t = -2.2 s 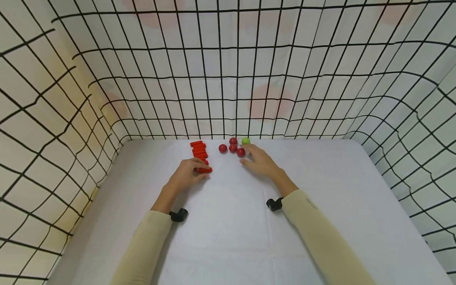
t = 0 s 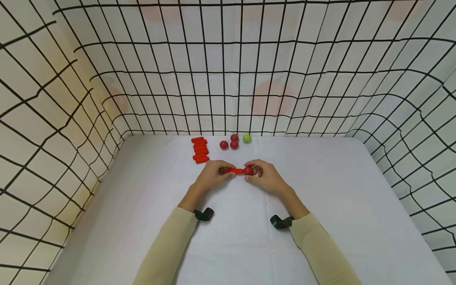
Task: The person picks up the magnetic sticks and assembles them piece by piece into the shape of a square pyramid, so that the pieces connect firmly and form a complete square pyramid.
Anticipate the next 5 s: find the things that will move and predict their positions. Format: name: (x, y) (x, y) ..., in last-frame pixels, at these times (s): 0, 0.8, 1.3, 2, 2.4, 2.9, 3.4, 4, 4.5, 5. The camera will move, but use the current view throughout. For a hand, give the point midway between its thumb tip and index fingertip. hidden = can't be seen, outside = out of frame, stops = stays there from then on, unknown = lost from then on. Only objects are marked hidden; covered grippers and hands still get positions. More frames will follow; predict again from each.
red magnetic stick: (237, 171) (238, 172) (238, 172) (238, 171) (238, 172) (239, 171) (246, 174) stops
dark red magnetic ball: (248, 170) (249, 171) (249, 171) (249, 170) (250, 170) (251, 170) (259, 173) stops
dark red magnetic ball: (224, 145) (224, 145) (224, 145) (224, 146) (223, 148) (224, 160) (229, 172) (235, 175) stops
left hand: (238, 171) (233, 164) (221, 152) (232, 147) (230, 148) (228, 160) (234, 174) (239, 175) stops
right hand: (248, 171) (247, 171) (247, 171) (248, 171) (248, 171) (250, 171) (257, 174) (257, 174) (254, 175) (254, 175)

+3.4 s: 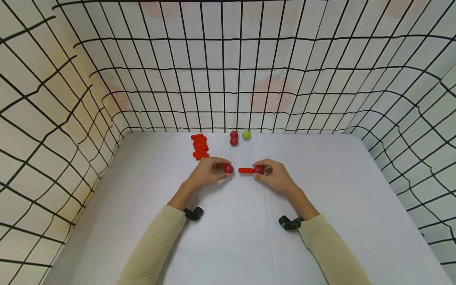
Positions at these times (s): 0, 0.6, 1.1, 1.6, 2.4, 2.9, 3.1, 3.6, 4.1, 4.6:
red magnetic stick: (246, 170) (246, 171) (246, 172) (247, 172) (247, 172) (249, 175) (253, 176) (258, 183) stops
red magnetic stick: (202, 157) (202, 157) (202, 157) (202, 157) (203, 158) (213, 164) (218, 164) (233, 167) (241, 167) (243, 169)
dark red magnetic ball: (258, 169) (258, 171) (258, 171) (259, 172) (260, 172) (261, 179) (261, 183) (259, 193) (256, 193) (259, 193)
dark red magnetic ball: (229, 169) (234, 171) (235, 172) (235, 172) (236, 172) (239, 169) (246, 168) (255, 170) stops
left hand: (233, 170) (239, 172) (239, 172) (238, 171) (209, 158) (218, 165) (223, 165) (236, 167) (244, 169) (246, 170)

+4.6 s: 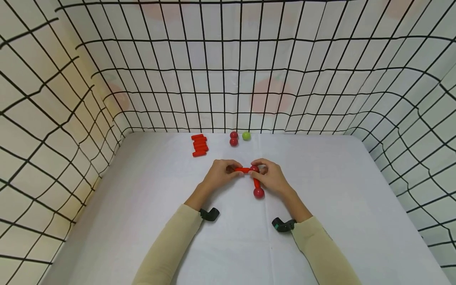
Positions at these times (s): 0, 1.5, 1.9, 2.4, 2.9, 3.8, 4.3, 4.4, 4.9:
red magnetic stick: (256, 183) (257, 183) (257, 184) (257, 183) (258, 183) (257, 184) (254, 189) (255, 190) (248, 191)
red magnetic stick: (242, 169) (244, 171) (244, 171) (244, 170) (244, 169) (243, 169) (249, 171) (249, 173) (257, 175)
dark red magnetic ball: (259, 193) (258, 193) (258, 193) (258, 193) (258, 192) (258, 193) (248, 198) (246, 200) (236, 193)
dark red magnetic ball: (254, 169) (256, 169) (256, 169) (257, 169) (256, 169) (256, 170) (261, 176) (261, 178) (261, 188)
dark red magnetic ball: (234, 142) (234, 142) (230, 146) (227, 158) (231, 168) (231, 169) (240, 166) (242, 167) (254, 167)
left hand: (245, 171) (240, 144) (238, 147) (234, 158) (235, 169) (236, 170) (212, 156) (207, 154) (199, 155)

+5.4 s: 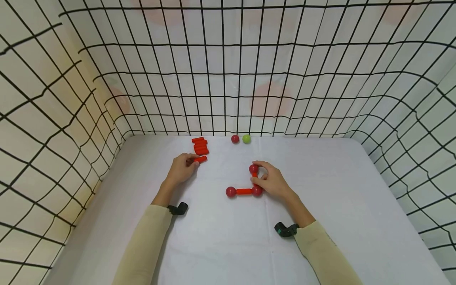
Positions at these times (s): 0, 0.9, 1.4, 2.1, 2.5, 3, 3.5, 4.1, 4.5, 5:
red magnetic stick: (201, 160) (238, 167) (244, 168) stops
dark red magnetic ball: (235, 139) (235, 139) (235, 139) (235, 139) (235, 139) (235, 139) (234, 144) (230, 153) (228, 164) (230, 168)
left hand: (202, 160) (239, 167) (243, 168) (244, 164) (238, 151) (238, 141) (239, 145) (233, 154) (232, 165) (235, 168)

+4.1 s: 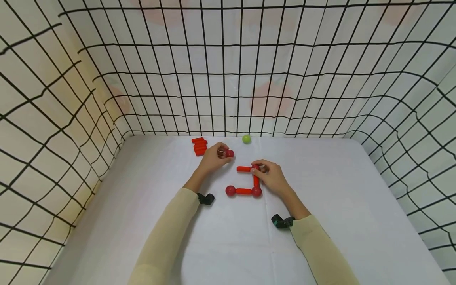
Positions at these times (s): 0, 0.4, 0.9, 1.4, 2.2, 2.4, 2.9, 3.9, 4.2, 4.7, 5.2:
red magnetic stick: (201, 153) (201, 153) (201, 153) (201, 153) (201, 153) (201, 153) (202, 153) (225, 174) (231, 178) stops
dark red magnetic ball: (230, 154) (228, 165) (230, 168) stops
left hand: (233, 154) (232, 165) (235, 168) (236, 169) (229, 162) (220, 156) (208, 153) (228, 172) (234, 175) stops

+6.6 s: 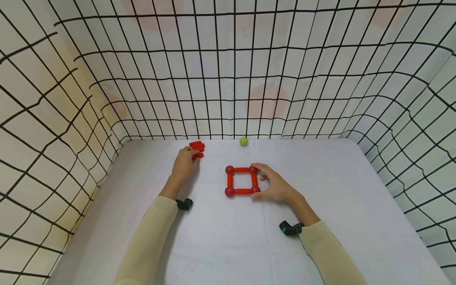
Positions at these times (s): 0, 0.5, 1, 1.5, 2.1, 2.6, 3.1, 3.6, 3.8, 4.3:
red magnetic stick: (242, 191) (242, 191) (242, 191) (242, 191) (246, 188) (251, 177) stops
red magnetic stick: (254, 180) (254, 180) (254, 180) (254, 179) (251, 173) (241, 166) stops
red magnetic stick: (242, 169) (242, 170) (241, 170) (241, 170) (235, 169) (228, 172) (229, 175) stops
red magnetic stick: (230, 180) (230, 180) (230, 179) (231, 177) (229, 182) (236, 186) (241, 188) stops
red magnetic stick: (198, 156) (201, 160) (221, 172) (230, 183) (235, 185) (247, 181) (252, 182) stops
dark red magnetic ball: (229, 192) (229, 191) (229, 191) (229, 191) (236, 193) (248, 189) (253, 189) stops
dark red magnetic ball: (255, 190) (255, 189) (255, 189) (255, 189) (258, 183) (252, 168) stops
dark red magnetic ball: (253, 169) (253, 170) (253, 169) (253, 169) (245, 165) (230, 163) (229, 166) stops
dark red magnetic ball: (229, 170) (229, 170) (230, 170) (230, 169) (225, 173) (223, 182) (228, 186) stops
left hand: (203, 155) (207, 160) (224, 171) (234, 181) (228, 175) (229, 182) (232, 186) (212, 161) (209, 155) (204, 152)

